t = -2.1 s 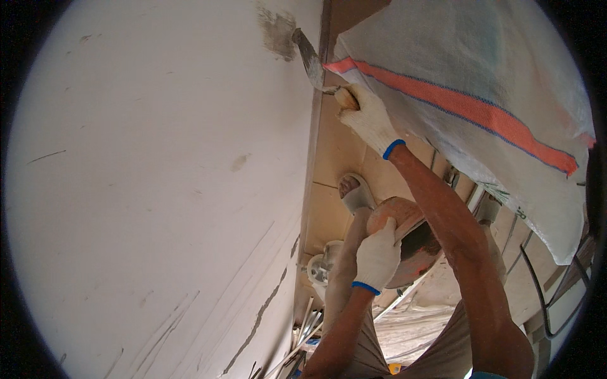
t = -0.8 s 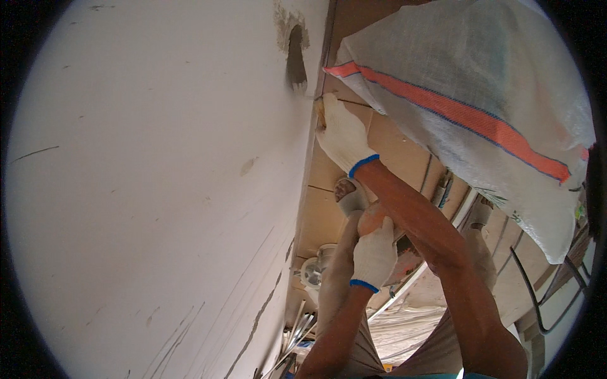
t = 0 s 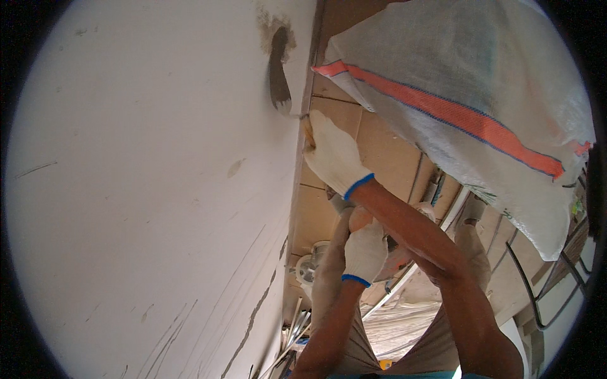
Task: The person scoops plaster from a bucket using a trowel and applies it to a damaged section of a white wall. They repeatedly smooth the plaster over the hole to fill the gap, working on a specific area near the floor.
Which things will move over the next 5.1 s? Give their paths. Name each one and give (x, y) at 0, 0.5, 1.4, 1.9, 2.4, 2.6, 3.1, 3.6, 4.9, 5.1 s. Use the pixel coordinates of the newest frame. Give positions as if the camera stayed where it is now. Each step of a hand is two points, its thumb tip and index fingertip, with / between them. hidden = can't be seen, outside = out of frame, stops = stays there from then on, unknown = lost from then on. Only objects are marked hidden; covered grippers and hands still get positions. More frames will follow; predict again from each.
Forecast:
metal trowel with wooden handle: (282, 96) (279, 87) (296, 94) (315, 147) (420, 236) (404, 231) (393, 227) (388, 241) (347, 89) (326, 76)
orange plaster bucket: (389, 246) (392, 248) (393, 241) (385, 241) (381, 215) (384, 217) (387, 219) (388, 222) (382, 211) (379, 210)
left hand: (382, 238)/(377, 224) (386, 235)/(380, 230) (384, 233)/(379, 219) (372, 231)/(360, 225) (353, 229)/(347, 223) (357, 230)/(351, 223) (361, 231)/(354, 223) (361, 232)/(354, 225) (351, 220)/(344, 219) (351, 219)/(343, 217)
right hand: (309, 145)/(313, 124) (308, 137)/(312, 115) (319, 141)/(326, 124) (357, 198)/(355, 165) (455, 251)/(453, 232) (437, 233)/(436, 222) (422, 221)/(417, 212) (420, 231)/(413, 224) (381, 131)/(373, 104) (357, 117)/(352, 90)

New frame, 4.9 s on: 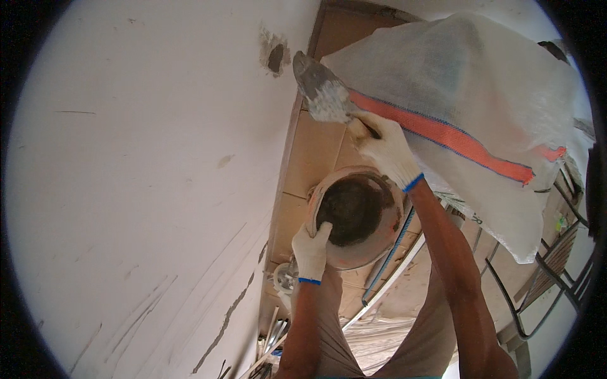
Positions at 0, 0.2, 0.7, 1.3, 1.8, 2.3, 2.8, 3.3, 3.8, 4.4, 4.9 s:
metal trowel with wooden handle: (330, 102) (313, 91) (299, 81) (277, 84) (271, 95) (282, 79) (275, 87) (285, 83) (280, 98) (287, 76) (294, 104)
right hand: (357, 141)/(352, 117) (337, 129)/(335, 105) (321, 117)/(324, 97) (287, 125)/(297, 107) (285, 142)/(294, 126) (292, 120)/(306, 113) (285, 131)/(297, 119) (298, 128)/(305, 104) (306, 139)/(310, 120) (313, 117)/(314, 97) (321, 145)/(322, 124)

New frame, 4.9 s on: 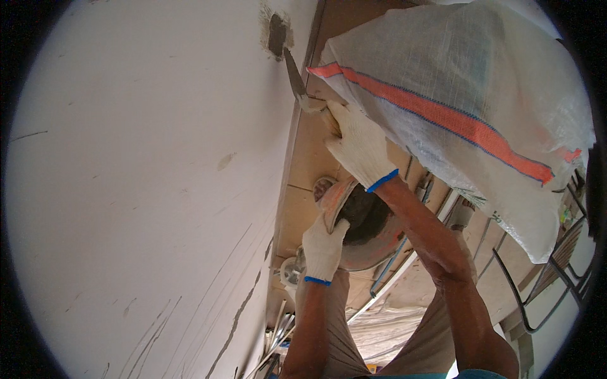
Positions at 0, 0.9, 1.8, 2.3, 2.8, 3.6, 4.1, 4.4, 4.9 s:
metal trowel with wooden handle: (300, 91) (282, 105) (264, 88) (274, 88) (269, 94) (395, 227) (380, 226) (378, 226) (376, 236)
left hand: (346, 222)/(330, 213) (347, 222)/(333, 214) (343, 225)/(334, 222) (345, 224)/(335, 220) (338, 226)/(334, 223) (334, 219)/(325, 217) (342, 224)/(332, 223) stops
right hand: (331, 137)/(332, 113) (302, 157)/(309, 121) (275, 145)/(288, 112) (281, 146)/(293, 119) (278, 153)/(292, 134) (429, 239)/(427, 221) (406, 220)/(404, 215) (404, 218)/(399, 213) (400, 222)/(398, 218)

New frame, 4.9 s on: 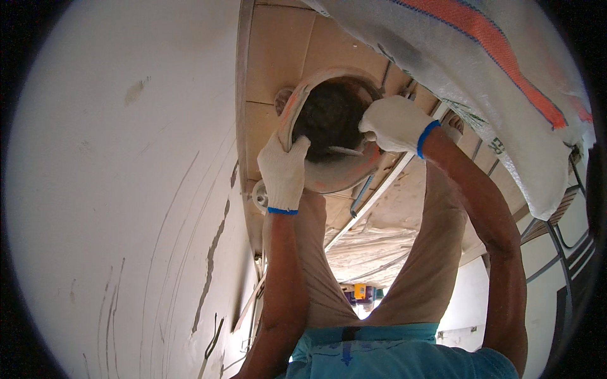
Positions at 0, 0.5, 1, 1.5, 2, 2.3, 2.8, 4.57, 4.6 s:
metal trowel with wooden handle: (346, 151) (357, 147) (323, 52) outside outside outside outside outside outside
orange plaster bucket: (331, 129) (329, 123) (312, 120) (327, 133) (325, 135) (325, 136) (326, 135) stops
left hand: (305, 138)/(292, 135) (296, 135)/(288, 130) (285, 138)/(277, 137) (304, 142)/(291, 137) (302, 141)/(282, 128) (303, 141)/(282, 126) (304, 139)/(285, 124) stops
right hand: (375, 135)/(372, 130) (405, 151)/(392, 140) (367, 109)/(348, 75) (259, 31)/outside (226, 27)/outside (210, 26)/outside (201, 42)/(214, 2) (225, 27)/outside (226, 27)/outside

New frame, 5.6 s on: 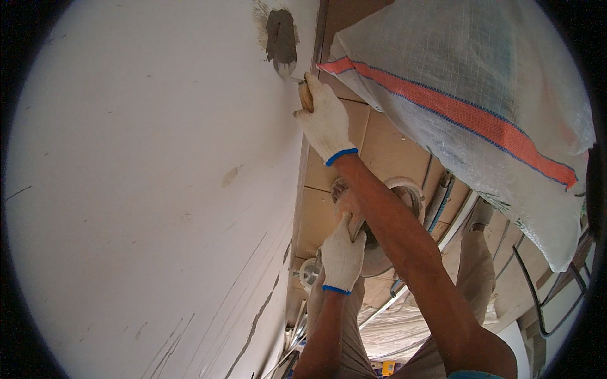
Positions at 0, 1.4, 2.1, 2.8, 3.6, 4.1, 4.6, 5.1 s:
metal trowel with wooden handle: (285, 63) (281, 114) (286, 93) (287, 92) (299, 87) (283, 94) (287, 85) (285, 92)
left hand: (362, 232)/(345, 213) (365, 230)/(354, 222) (364, 231)/(351, 212) (366, 234)/(358, 235) (366, 233)/(354, 214) (365, 234)/(356, 218) (367, 233)/(356, 216) (365, 239)/(358, 234)
right hand: (300, 110)/(309, 75) (302, 166)/(310, 122) (300, 153)/(312, 108) (301, 154)/(314, 110) (311, 139)/(320, 105) (299, 149)/(307, 110) (301, 143)/(311, 104) (293, 154)/(308, 109)

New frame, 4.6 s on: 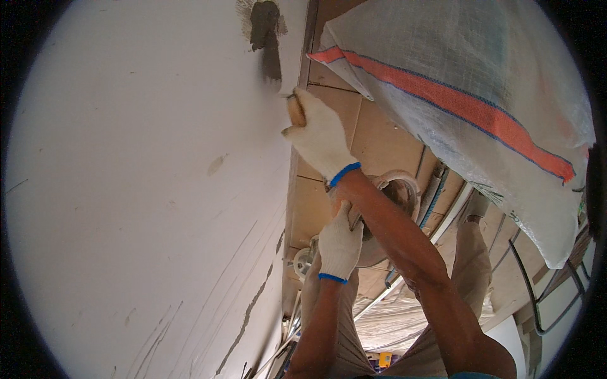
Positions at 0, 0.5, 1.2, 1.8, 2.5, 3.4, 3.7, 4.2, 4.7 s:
metal trowel with wooden handle: (273, 76) (271, 83) (261, 75) (388, 192) (387, 226) (387, 229) (385, 230) (404, 223) (361, 100)
orange plaster bucket: (379, 216) (380, 216) (381, 218) (370, 216) (376, 209) (380, 214) (379, 214) (364, 201) (372, 205)
left hand: (357, 223)/(347, 206) (355, 229)/(349, 225) (357, 224)/(349, 219) (350, 222)/(337, 212) (348, 225)/(341, 220) (355, 227)/(348, 219) (354, 226)/(346, 219) (339, 223)/(333, 214) (347, 222)/(339, 217)
right hand: (287, 133)/(297, 94) (279, 144)/(294, 99) (275, 139)/(288, 92) (412, 248)/(405, 207) (416, 219)/(407, 211) (412, 214)/(406, 209) (410, 218)/(402, 213) (439, 236)/(428, 223) (394, 178)/(379, 130)

